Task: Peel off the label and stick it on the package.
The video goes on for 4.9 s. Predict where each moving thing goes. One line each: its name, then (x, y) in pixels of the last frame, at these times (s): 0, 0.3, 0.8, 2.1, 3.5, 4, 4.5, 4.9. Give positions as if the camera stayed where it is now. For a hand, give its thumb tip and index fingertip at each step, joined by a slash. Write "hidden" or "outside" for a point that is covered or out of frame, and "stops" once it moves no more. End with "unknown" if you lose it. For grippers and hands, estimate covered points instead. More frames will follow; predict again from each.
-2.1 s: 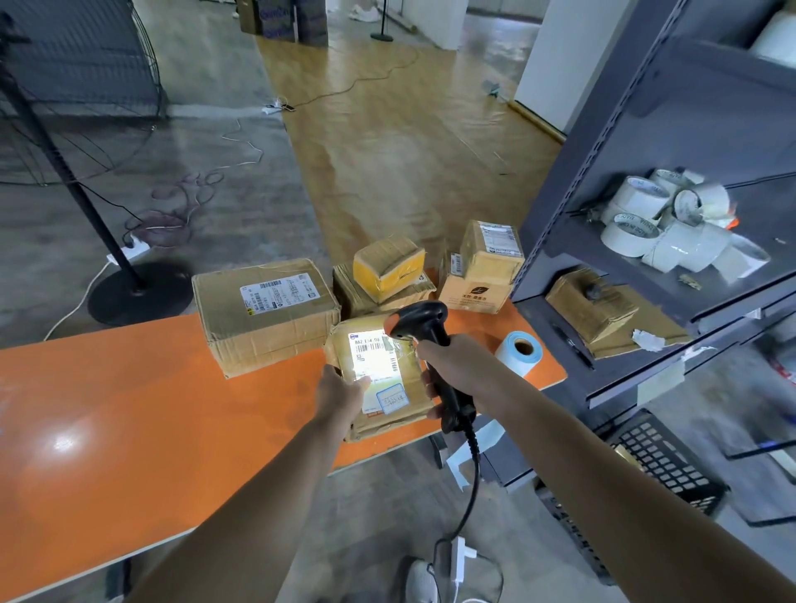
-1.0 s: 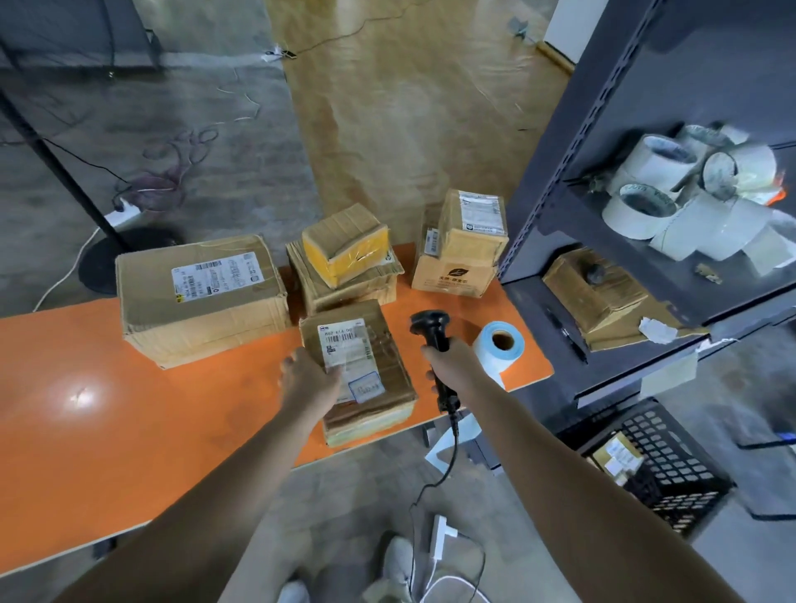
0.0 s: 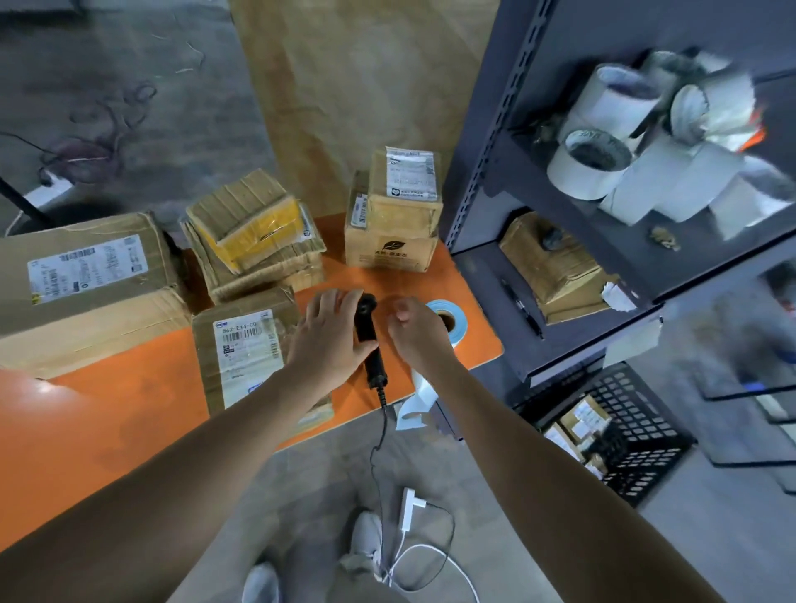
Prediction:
roll of labels with blue backing: (445, 323) (435, 324) (437, 323) (418, 290) (422, 296) (417, 297) (435, 300) (454, 313)
small white sticker label: hidden hidden hidden (425, 292) (428, 296) (445, 271) (421, 272) (435, 285)
left hand: (376, 338)/(356, 287) (404, 336)/(384, 287) (407, 334)/(386, 286) (405, 324)/(407, 257) (403, 326)/(408, 263) (409, 313)/(397, 259) (419, 321)/(410, 257) (404, 274)/(407, 277)
right hand: (391, 313)/(394, 304) (417, 323)/(431, 303) (446, 327)/(454, 292) (452, 284)/(448, 275) (452, 287)/(450, 291) (484, 264)/(472, 271) (447, 278)/(439, 281) (470, 286)/(460, 288)

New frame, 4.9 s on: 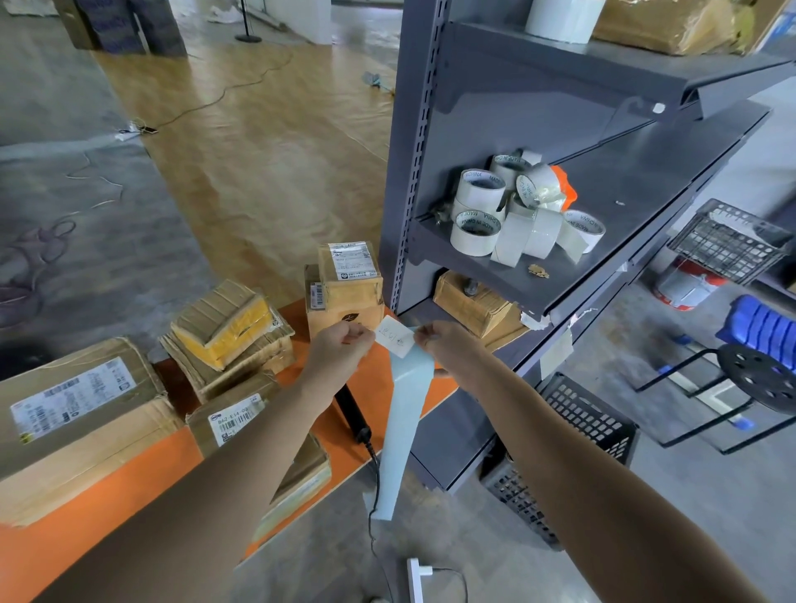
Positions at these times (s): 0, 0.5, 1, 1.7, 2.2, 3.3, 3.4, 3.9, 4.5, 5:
brown cardboard package with long shipping label: (246, 430) (246, 430) (246, 430) (246, 430) (246, 430) (246, 430) (246, 430) (246, 430) (253, 448) (261, 444)
roll of labels with blue backing: (413, 357) (414, 347) (403, 370) (388, 380) (400, 377) stops
small white sticker label: (394, 336) (386, 326) (370, 346) (343, 357) (278, 381) (270, 463) (271, 465) (274, 466) (276, 466) (281, 465)
left hand: (370, 332)/(372, 335) (362, 329)/(367, 331) (353, 350)/(357, 353) (327, 362)/(330, 365) (256, 393)/(263, 395) (231, 502)/(237, 508) (225, 496)/(231, 500) (241, 497)/(252, 457) (255, 480)/(209, 469) (265, 491)/(232, 462)
right hand: (419, 331)/(413, 335) (419, 346)/(420, 315) (405, 369)/(408, 345) (372, 358)/(379, 360) (298, 365)/(298, 372) (289, 432)/(295, 447) (286, 433)/(294, 446) (285, 439)/(298, 442) (286, 446)/(307, 428) (297, 442)/(315, 427)

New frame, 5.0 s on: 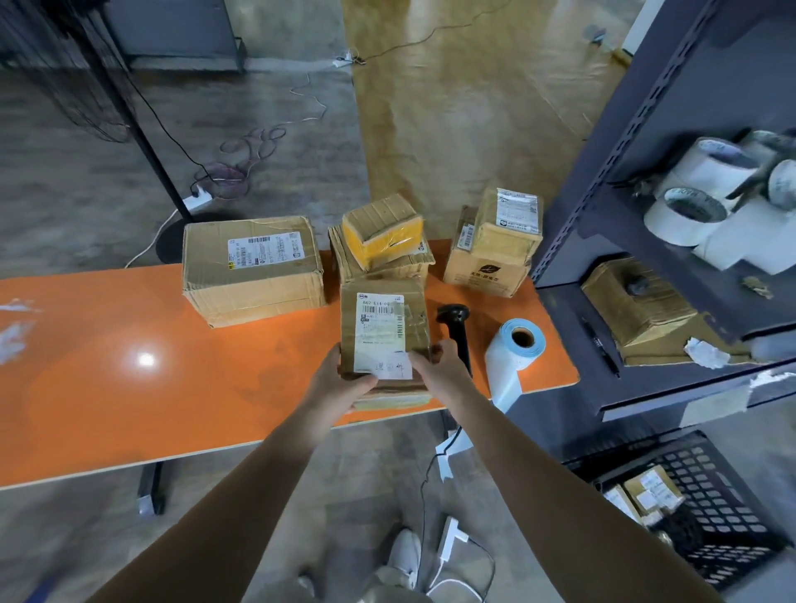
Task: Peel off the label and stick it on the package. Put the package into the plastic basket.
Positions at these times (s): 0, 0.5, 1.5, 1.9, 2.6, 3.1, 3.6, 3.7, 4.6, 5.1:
brown cardboard package with long shipping label: (384, 339) (446, 363) outside hidden outside outside outside outside (650, 506) (599, 500)
small white sticker label: (393, 366) (445, 408) hidden hidden outside outside outside outside (722, 534) (664, 530)
left hand: (376, 378)/(357, 344) (416, 419)/(396, 357) unknown
right hand: (411, 354)/(429, 350) (484, 389)/(504, 381) unknown

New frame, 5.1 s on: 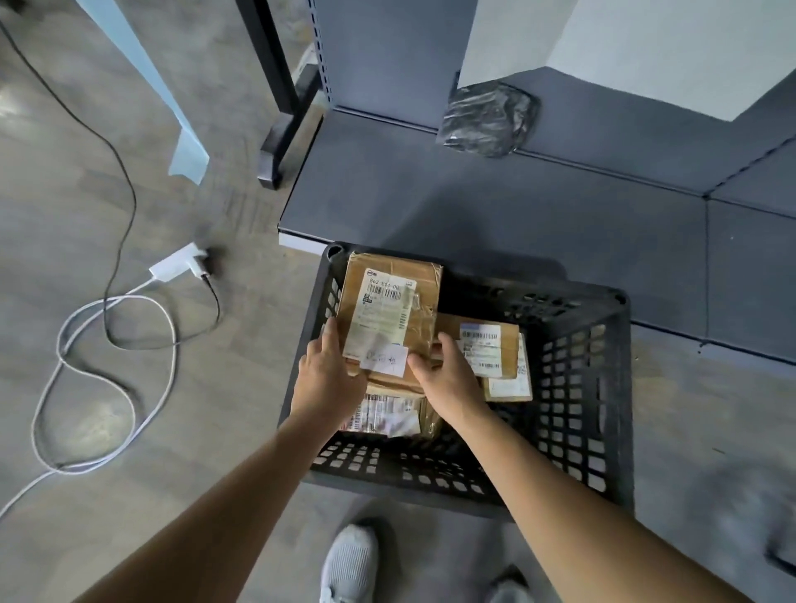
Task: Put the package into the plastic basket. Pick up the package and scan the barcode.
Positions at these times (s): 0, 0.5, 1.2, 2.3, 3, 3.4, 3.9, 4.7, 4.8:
left hand: (364, 373)/(331, 317) (373, 388)/(322, 301) unknown
right hand: (404, 354)/(427, 336) (412, 339)/(449, 301) unknown

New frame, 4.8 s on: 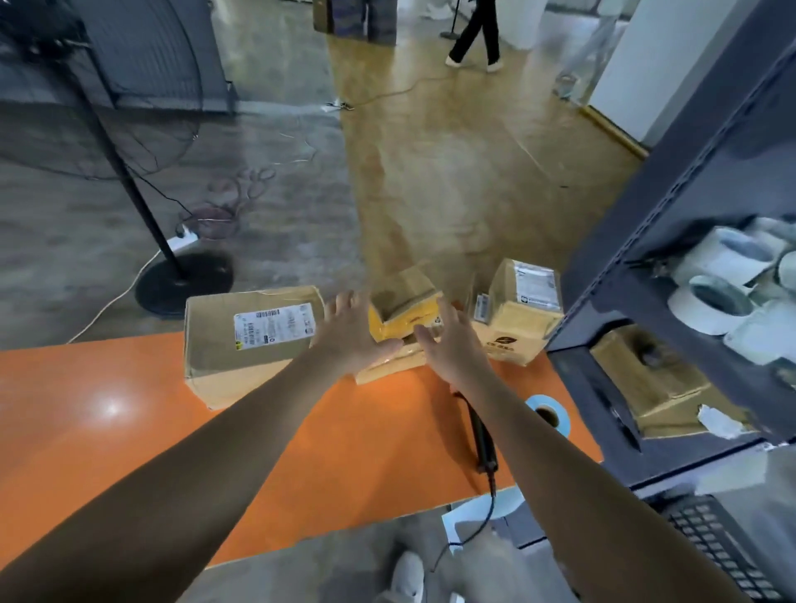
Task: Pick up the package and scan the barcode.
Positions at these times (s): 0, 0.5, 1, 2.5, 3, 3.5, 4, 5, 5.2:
black handheld barcode scanner: (481, 435) (481, 435) (481, 435) (481, 435) (481, 435) (480, 421) (500, 378) (437, 359) (439, 361)
small cardboard box with yellow tape: (403, 302) (415, 303) (405, 310) (449, 365) (444, 399) (408, 398) (390, 352) (368, 337) (372, 339)
left hand: (402, 340)/(368, 279) (405, 333)/(386, 275) (382, 292)/(380, 308) (454, 383)/(426, 364) (425, 390)/(416, 394) (390, 401)/(388, 406) (367, 358)/(361, 367) (340, 346)/(339, 341) (346, 347)/(345, 345)
right hand: (415, 322)/(441, 294) (430, 309)/(447, 283) (428, 303)/(453, 282) (468, 374)/(474, 379) (464, 389)/(462, 395) (469, 403)/(476, 415) (482, 351)/(480, 374) (426, 332)/(420, 357) (428, 335)/(421, 361)

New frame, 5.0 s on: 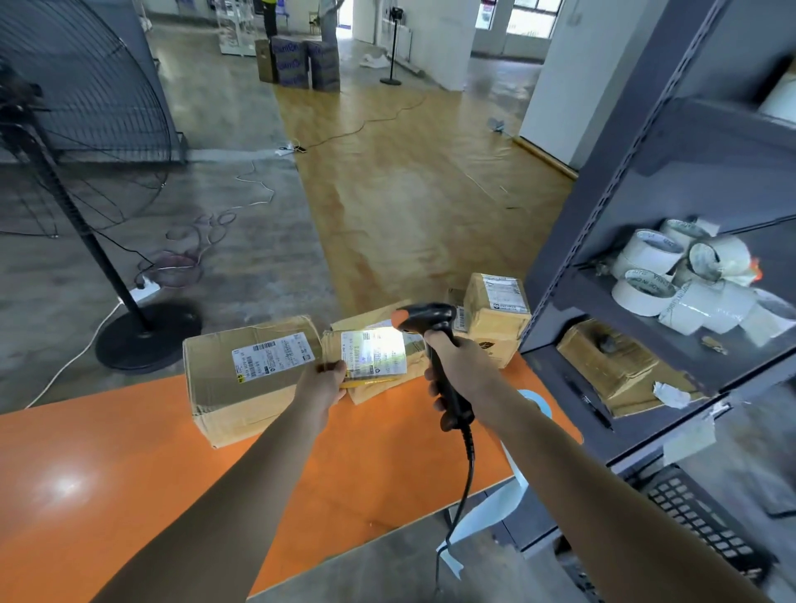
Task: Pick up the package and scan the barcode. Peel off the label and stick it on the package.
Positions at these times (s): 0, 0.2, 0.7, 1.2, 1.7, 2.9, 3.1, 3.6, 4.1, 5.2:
black handheld barcode scanner: (442, 354) (442, 356) (476, 373) (482, 412) (475, 423) (478, 439) stops
roll of labels with blue backing: (534, 407) (534, 407) (534, 407) (534, 407) (534, 407) (536, 402) (529, 387) (508, 363) stops
small cardboard box with yellow tape: (366, 354) (370, 355) (403, 378) (414, 414) (413, 425) stops
left hand: (342, 365)/(339, 361) (348, 365)/(345, 364) (381, 380)/(368, 388) (393, 415)/(383, 428) (395, 422)/(380, 432) (502, 415)/(487, 400) (503, 397)/(487, 389) (501, 378)/(478, 348) (490, 385)/(474, 338) (493, 381)/(478, 340)
right hand: (426, 335)/(423, 358) (428, 338)/(425, 361) (462, 355)/(460, 372) (468, 400)/(473, 420) (463, 414)/(472, 427) (525, 413)/(523, 389) (534, 395)/(532, 370) (512, 378)/(517, 349) (516, 358)/(510, 345) (529, 350)/(523, 354)

